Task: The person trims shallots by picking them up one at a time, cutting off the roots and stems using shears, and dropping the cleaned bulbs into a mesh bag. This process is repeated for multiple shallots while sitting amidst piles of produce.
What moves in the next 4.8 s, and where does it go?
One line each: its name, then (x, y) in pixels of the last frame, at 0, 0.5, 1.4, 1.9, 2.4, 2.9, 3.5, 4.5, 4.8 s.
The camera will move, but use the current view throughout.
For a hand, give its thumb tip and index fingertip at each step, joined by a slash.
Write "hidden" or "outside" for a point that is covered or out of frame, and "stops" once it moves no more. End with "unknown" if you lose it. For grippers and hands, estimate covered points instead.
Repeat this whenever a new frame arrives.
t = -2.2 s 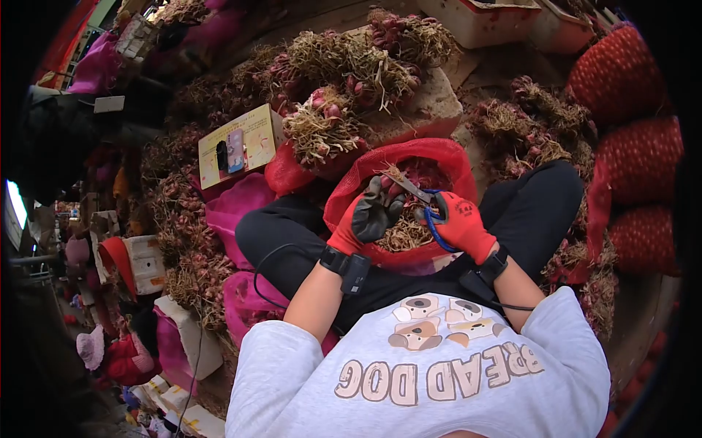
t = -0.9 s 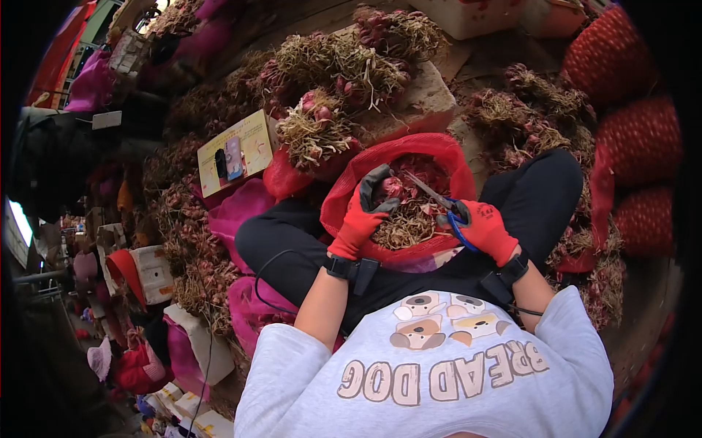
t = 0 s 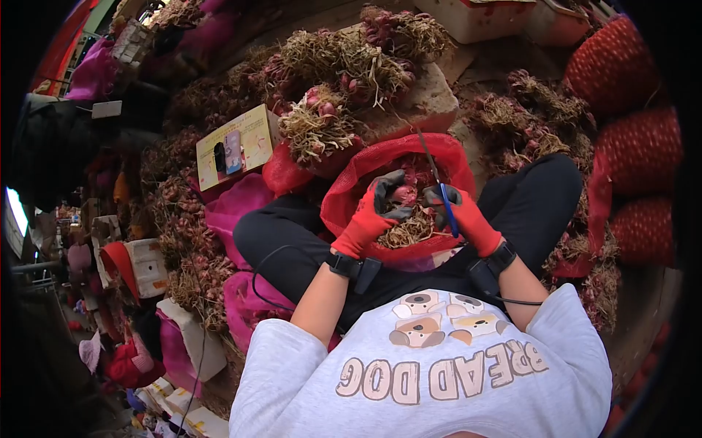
blue-handled shears: (440, 186) (439, 179) (437, 171) (454, 161) (442, 196) (448, 200) (437, 198) stops
plump red shallot: (404, 195) (410, 194) (405, 191) (408, 198) (385, 182) (392, 187) (388, 181) stops
left hand: (408, 214)/(403, 177) (411, 226)/(405, 193) (409, 214)/(406, 177) (401, 193)/(408, 183) (367, 179)/(378, 171) (377, 182)/(386, 176) (387, 183)/(388, 168) (389, 186)/(386, 169) (384, 181)/(385, 167)
right hand: (433, 201)/(427, 197) (422, 191)/(417, 188) (423, 191)/(423, 187) (438, 182)/(427, 181) (449, 214)/(457, 200) (452, 213)/(462, 203) (439, 218)/(452, 199) (439, 214)/(452, 202) (445, 215)/(457, 203)

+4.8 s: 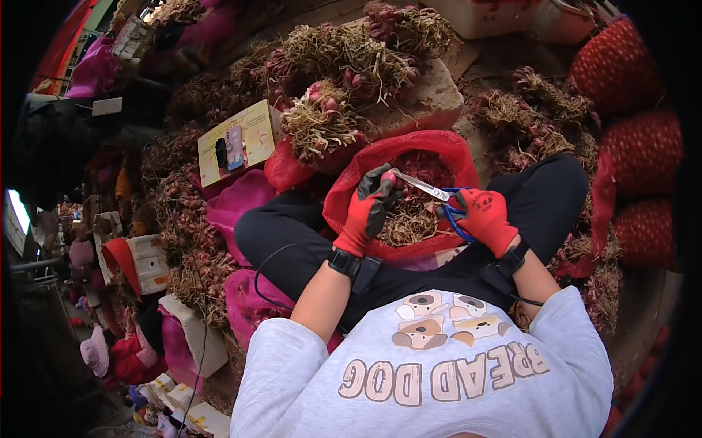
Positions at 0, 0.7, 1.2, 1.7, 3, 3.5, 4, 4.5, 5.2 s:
blue-handled shears: (444, 197) (453, 204) (460, 206) (459, 219) (440, 160) (435, 162) (440, 146) (476, 111) (474, 108)
plump red shallot: (389, 180) (398, 196) (393, 200) (391, 232) (243, 314) hidden hidden hidden hidden
left hand: (388, 180)/(389, 165) (400, 190)/(408, 178) (382, 186)/(400, 198) (382, 210)/(399, 229) (225, 314)/(239, 310) (253, 312)/(258, 312) (371, 129)/(372, 115) (384, 87)/(374, 95) (380, 61)/(342, 66)
right hand: (449, 215)/(462, 202) (456, 222)/(466, 215) (460, 224)/(470, 210) (472, 232)/(472, 208) (442, 177)/(443, 168) (439, 184)/(440, 169) (449, 170)/(457, 149) (476, 132)/(487, 118) (476, 133)/(492, 118)

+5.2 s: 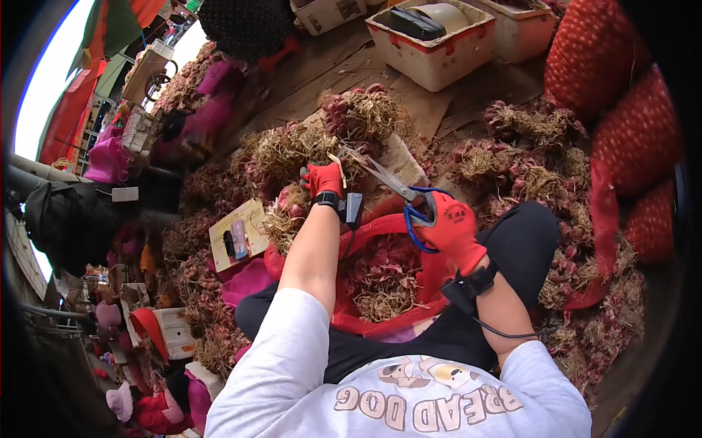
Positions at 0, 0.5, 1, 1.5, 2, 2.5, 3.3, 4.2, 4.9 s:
blue-handled shears: (408, 195) (417, 187) (396, 216) (399, 205) (365, 222) (359, 218) (370, 217) (350, 236) (356, 220)
bunch of shallots with dry stems: (335, 160) (344, 164) (338, 179) (343, 186) (343, 188) (339, 192) (338, 197) stops
left hand: (337, 155)/(307, 165) (318, 168)/(323, 159) (301, 177)/(293, 171) (329, 215)/(317, 194) (323, 223)/(313, 207) (321, 220)/(312, 205) (305, 236)/(300, 222) (307, 232)/(296, 217) (312, 233)/(304, 222)
right hand: (412, 220)/(430, 197) (416, 209)/(433, 191) (401, 233)/(416, 218) (394, 227)/(409, 213) (373, 231)/(373, 242) (370, 225)/(374, 240) (375, 225)/(376, 235) (355, 237)/(362, 257) (357, 230)/(358, 233)

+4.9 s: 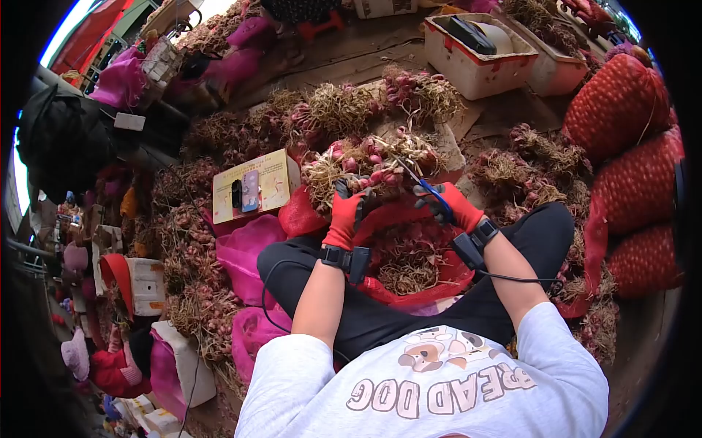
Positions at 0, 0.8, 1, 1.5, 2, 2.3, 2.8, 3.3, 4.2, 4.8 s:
blue-handled shears: (421, 183) (409, 143) (404, 108) (417, 200) (432, 216) (444, 211) (439, 213) (432, 215) (438, 227) (436, 216)
bunch of shallots with dry stems: (395, 162) (380, 153) (380, 139) (396, 137) stops
small red shallot: hidden hidden hidden (393, 222) (403, 249) (420, 235) (418, 244) (414, 244) (399, 237) (410, 241)
small shallot with dry stem: hidden hidden hidden (381, 222) (395, 249) (394, 250) (393, 248) (395, 249) (384, 244) (396, 247)
left hand: (362, 190)/(356, 177) (335, 175)/(334, 167) (329, 184)/(334, 178) (395, 230)/(396, 216) (414, 256)/(409, 245) (409, 257)/(406, 247) (411, 252)/(416, 245) (416, 251)/(420, 234) (398, 239)/(402, 237) (412, 248)/(417, 240)
right hand: (423, 192)/(416, 196) (412, 162)/(427, 147) (397, 127)/(413, 122) (411, 222)/(409, 210) (419, 232)/(418, 224) (437, 230)/(429, 226) (430, 238)/(423, 230) (425, 242)/(417, 229) (428, 240)/(429, 230) (423, 236)/(420, 225)

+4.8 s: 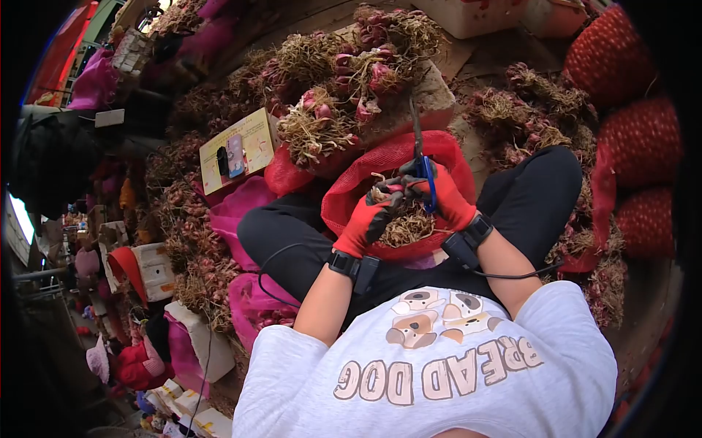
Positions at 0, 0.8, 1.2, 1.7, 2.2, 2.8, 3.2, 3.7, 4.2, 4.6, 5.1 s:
blue-handled shears: (421, 159) (414, 166) (423, 196) (423, 203) (431, 202) (425, 202) (425, 204) (426, 203) stops
small red shallot: (394, 188) (391, 191) (379, 179) (384, 186) (388, 186) (379, 183) (372, 180) (378, 184) (377, 183) (372, 182) (376, 192)
small shallot with dry stem: (378, 196) (370, 193) (371, 198) (366, 196) (367, 197) (363, 195) (367, 200) (371, 202) (358, 190) (365, 200) (369, 207)
left hand: (395, 196)/(402, 186) (392, 196)/(397, 183) (368, 182)/(376, 180) (379, 189)/(383, 181) (386, 188)/(385, 174) (380, 189)/(373, 172) (361, 178)/(373, 172) (365, 181)/(376, 176) (369, 183)/(371, 171) (359, 176)/(372, 177) (367, 188)/(379, 188)
right hand: (408, 182)/(404, 170) (409, 179)/(407, 177) (422, 217)/(435, 196) (422, 219)/(434, 209) (426, 217)/(436, 211) (424, 221)/(438, 208) (422, 224)/(431, 211) (430, 220)/(441, 206) (429, 219)/(441, 206) (429, 218)/(439, 199) (443, 224)/(443, 198)

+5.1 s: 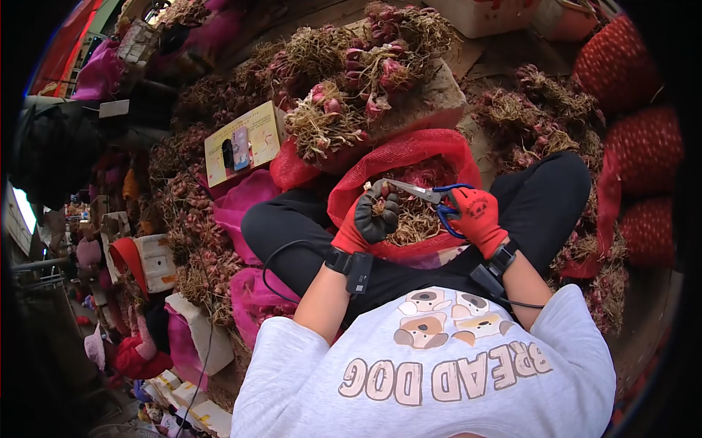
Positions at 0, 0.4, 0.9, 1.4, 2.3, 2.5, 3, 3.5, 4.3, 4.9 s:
blue-handled shears: (434, 197) (443, 191) (433, 200) (434, 183) (439, 170) (437, 171) (426, 185) (427, 188) (430, 179) (431, 178)
small red shallot: (384, 189) (277, 262) hidden hidden hidden hidden hidden hidden hidden hidden
small shallot with dry stem: (376, 205) (251, 269) (249, 312) (413, 198) (413, 206) (413, 205) (414, 202) (411, 205) (406, 202) (417, 211)
left hand: (375, 185)/(388, 186) (259, 256)/(275, 249) (256, 309)/(252, 295) (411, 202)/(412, 193) (402, 206)/(404, 196) (408, 212)/(410, 200) (408, 214)/(408, 196) (414, 210)/(421, 203) (398, 201)/(401, 197) (411, 220)/(415, 206)
right hand: (451, 224)/(452, 198) (440, 206)/(447, 192) (431, 215)/(436, 198) (429, 204)/(425, 194) (427, 195)/(421, 187) (425, 197)/(421, 187) (420, 206)/(417, 197) (418, 210)/(417, 196) (423, 198)/(419, 188) (426, 203)/(417, 194)

